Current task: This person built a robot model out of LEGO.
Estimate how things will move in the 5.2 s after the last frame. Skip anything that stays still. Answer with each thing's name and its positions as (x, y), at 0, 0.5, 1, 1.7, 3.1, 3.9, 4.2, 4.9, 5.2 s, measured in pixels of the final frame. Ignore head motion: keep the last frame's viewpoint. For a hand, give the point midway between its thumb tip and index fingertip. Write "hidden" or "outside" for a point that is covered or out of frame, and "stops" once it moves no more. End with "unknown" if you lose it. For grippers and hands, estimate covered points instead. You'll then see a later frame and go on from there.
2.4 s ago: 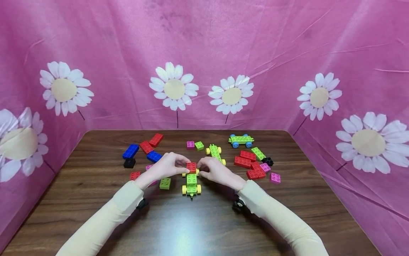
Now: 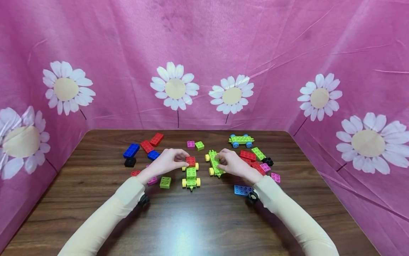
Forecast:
yellow-wheeled toy car with red and green bricks: (191, 172) (190, 168) (189, 163) (189, 160) (188, 154) stops
lime green car base with yellow wheels: (215, 164) (214, 167) (214, 167) (213, 171) (205, 181) (203, 180) stops
left hand: (192, 162) (191, 158) (190, 154) (189, 151) (188, 144) (173, 149) (163, 155) (154, 166) (154, 166)
right hand: (220, 164) (219, 165) (220, 164) (218, 168) (210, 177) (208, 177) stops

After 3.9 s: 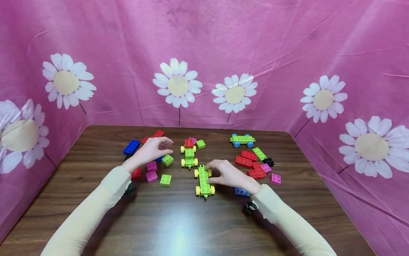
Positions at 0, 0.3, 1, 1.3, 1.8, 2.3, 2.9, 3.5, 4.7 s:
pink square brick: (151, 166) (151, 166) (151, 166) (152, 164) (152, 164) (154, 160) (171, 162) (190, 170) (199, 175)
left hand: (175, 148) (164, 153) (154, 165) (155, 164) (153, 166) (154, 162) (173, 164) (193, 172) (202, 176)

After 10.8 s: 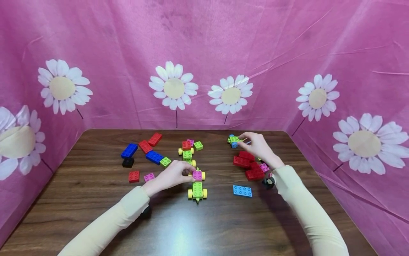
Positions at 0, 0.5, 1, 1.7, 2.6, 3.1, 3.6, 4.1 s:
long lime green brick: (257, 153) (257, 153) (257, 153) (256, 153) (252, 146) (238, 151) (223, 165) (210, 174)
right hand: (243, 142) (256, 143) (259, 150) (260, 152) (257, 145) (241, 151) (224, 165) (210, 175)

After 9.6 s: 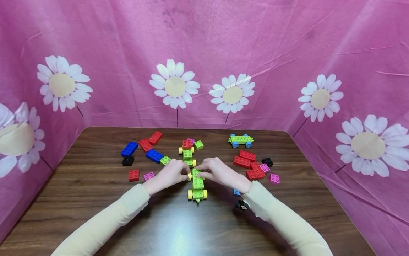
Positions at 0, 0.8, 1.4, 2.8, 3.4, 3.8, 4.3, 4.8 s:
right hand: (198, 175) (199, 175) (200, 175) (201, 175) (201, 175) (201, 176) (217, 167) (253, 171)

